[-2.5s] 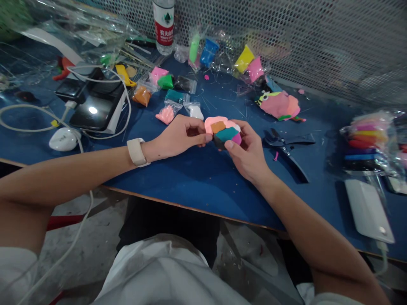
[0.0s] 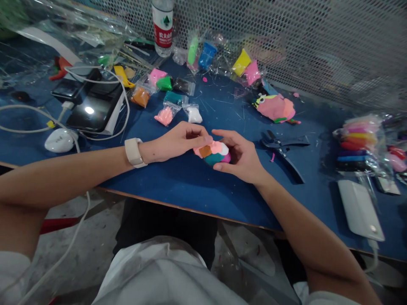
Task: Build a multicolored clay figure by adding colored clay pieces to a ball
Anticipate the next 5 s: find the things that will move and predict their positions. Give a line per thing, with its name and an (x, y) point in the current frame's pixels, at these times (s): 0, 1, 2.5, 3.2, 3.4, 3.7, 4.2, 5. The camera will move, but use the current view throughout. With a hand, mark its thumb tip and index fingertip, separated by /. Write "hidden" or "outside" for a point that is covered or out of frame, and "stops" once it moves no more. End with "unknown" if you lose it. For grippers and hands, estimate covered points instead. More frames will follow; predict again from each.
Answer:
clear bag of teal clay: (174, 99) (180, 102) (214, 160) (219, 161) (219, 161) (219, 162) (226, 155) (218, 140)
left hand: (223, 141)/(209, 149) (182, 111)/(180, 97) (217, 156)/(200, 155) (215, 165)/(208, 169) (214, 164)/(205, 166) (213, 163)/(209, 164) (220, 160)/(208, 158) (220, 145)/(204, 144)
right hand: (210, 170)/(210, 132) (207, 165)/(207, 137) (209, 162)/(211, 153) (221, 151)/(219, 157) (217, 149)/(216, 154) (219, 149)/(216, 155) (209, 159)/(219, 141) (210, 149)/(215, 130)

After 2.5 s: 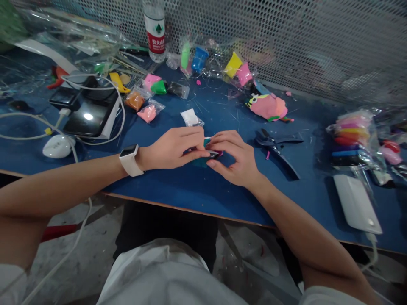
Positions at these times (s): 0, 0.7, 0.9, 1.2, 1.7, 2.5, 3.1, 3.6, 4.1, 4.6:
clear bag of teal clay: (203, 158) (209, 159) (209, 158) (209, 160) (214, 152) (206, 138) (195, 117) (201, 125) (203, 130) (195, 123)
left hand: (210, 155)/(195, 155) (209, 164)/(203, 168) (208, 164)/(200, 166) (207, 162)/(203, 163) (213, 159)/(202, 158) (211, 144)/(198, 144) (202, 133)/(197, 139) (192, 135)/(190, 141) (201, 143)/(196, 139) (203, 139)/(207, 115)
right hand: (203, 162)/(205, 153) (214, 151)/(213, 156) (211, 148)/(210, 154) (212, 148)/(210, 154) (203, 159)/(212, 141) (204, 149)/(208, 130) (200, 130)/(202, 136) (211, 135)/(213, 145) (214, 131)/(215, 140) (213, 127)/(215, 127)

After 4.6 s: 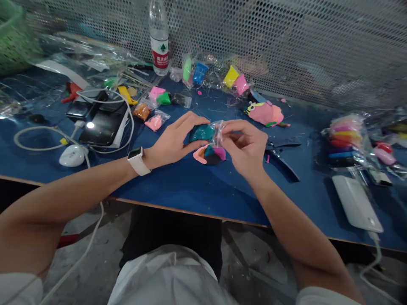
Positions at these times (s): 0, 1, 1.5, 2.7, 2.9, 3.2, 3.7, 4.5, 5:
clear bag of teal clay: (205, 134) (206, 134) (203, 138) (203, 137) (202, 134) (194, 124) (199, 130) (197, 124) (201, 126)
small piece of teal clay: hidden hidden hidden (216, 144) (217, 141) (254, 122) (222, 137) (254, 117) (236, 141)
left hand: (208, 146)/(211, 125) (209, 131)/(208, 131) (212, 145)/(208, 141) (220, 145)/(207, 148) (215, 138)/(206, 143) (205, 122)/(194, 130) (208, 127)/(200, 136) (207, 123)/(199, 129) (209, 131)/(205, 128)
right hand: (218, 135)/(219, 135) (211, 142)/(212, 135) (205, 150)/(206, 140) (209, 142)/(207, 140) (210, 141)/(209, 138) (244, 120)/(238, 117) (213, 139)/(210, 131) (263, 107)/(256, 109) (212, 140)/(209, 123)

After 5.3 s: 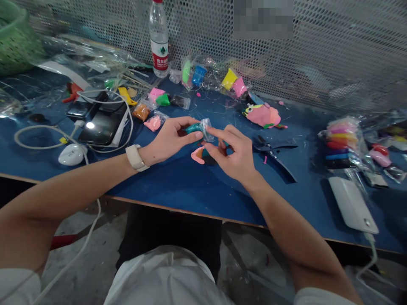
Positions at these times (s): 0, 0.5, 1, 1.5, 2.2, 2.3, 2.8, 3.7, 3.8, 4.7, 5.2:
clear bag of teal clay: (198, 130) (201, 133) (203, 132) (203, 134) (201, 133) (201, 134) (200, 128) (201, 131) (199, 130) (200, 137) (201, 141)
small piece of teal clay: (228, 149) (235, 143) (232, 138) (246, 133) (231, 129) (229, 130) (225, 127) hidden hidden (216, 137) (219, 142)
left hand: (208, 134)/(204, 132) (211, 142)/(206, 136) (209, 141)/(201, 133) (208, 142)/(205, 133) (205, 138)/(206, 127) (204, 139)/(206, 127) (194, 132)/(209, 127) (201, 137)/(206, 122) (203, 136)/(205, 122) (206, 140)/(207, 132) (209, 147)/(211, 141)
right hand: (204, 143)/(201, 129) (212, 136)/(209, 136) (212, 134)/(214, 134) (237, 135)/(235, 129) (227, 128)/(226, 121) (228, 126)/(226, 125) (216, 131)/(225, 123) (223, 125)/(216, 129) (222, 126)/(213, 132) (208, 143)/(216, 136) (205, 143)/(213, 142)

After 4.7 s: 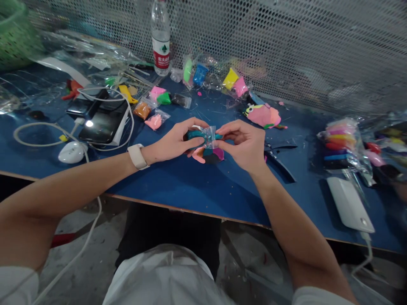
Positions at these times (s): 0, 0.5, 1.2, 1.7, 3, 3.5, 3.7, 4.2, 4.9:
clear bag of teal clay: (202, 136) (202, 140) (199, 130) (204, 135) (203, 147) stops
small piece of teal clay: (218, 136) (221, 141) (236, 129) (234, 137) hidden hidden hidden (232, 142) (237, 143)
left hand: (208, 139)/(208, 131) (211, 146)/(213, 141) (207, 133)/(205, 129) (205, 128)/(206, 133) (202, 144)/(200, 147) (206, 141)/(201, 144) (207, 143)/(202, 147) (205, 140)/(201, 142) (206, 140)/(202, 143)
right hand: (210, 142)/(218, 135) (207, 142)/(215, 141) (234, 126)/(230, 123) (214, 131)/(213, 137) (207, 143)/(206, 146) (209, 139)/(208, 142) (208, 142)/(207, 144) (209, 138)/(208, 140) (208, 140)/(210, 139)

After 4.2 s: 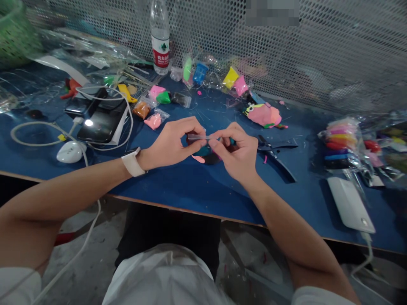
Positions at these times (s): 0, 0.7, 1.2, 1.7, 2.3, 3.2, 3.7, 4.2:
clear bag of teal clay: (203, 144) (204, 147) (204, 148) (205, 149) (206, 146) (191, 110) (181, 111) (180, 114)
small piece of teal clay: (231, 141) (237, 143) (235, 146) (235, 144) (236, 142) (237, 129) hidden hidden
left hand: (204, 140)/(200, 142) (205, 139)/(201, 143) (205, 141)/(201, 144) (202, 142)/(201, 148) (199, 137)/(195, 142) (186, 103)/(178, 109) (181, 118)/(177, 120) (208, 154)/(218, 141)
right hand: (209, 138)/(207, 139) (208, 139)/(209, 139) (209, 141)/(210, 144) (205, 145)/(206, 146) (212, 138)/(210, 141) (227, 128)/(230, 126) (228, 122)/(220, 126) (200, 149)/(209, 129)

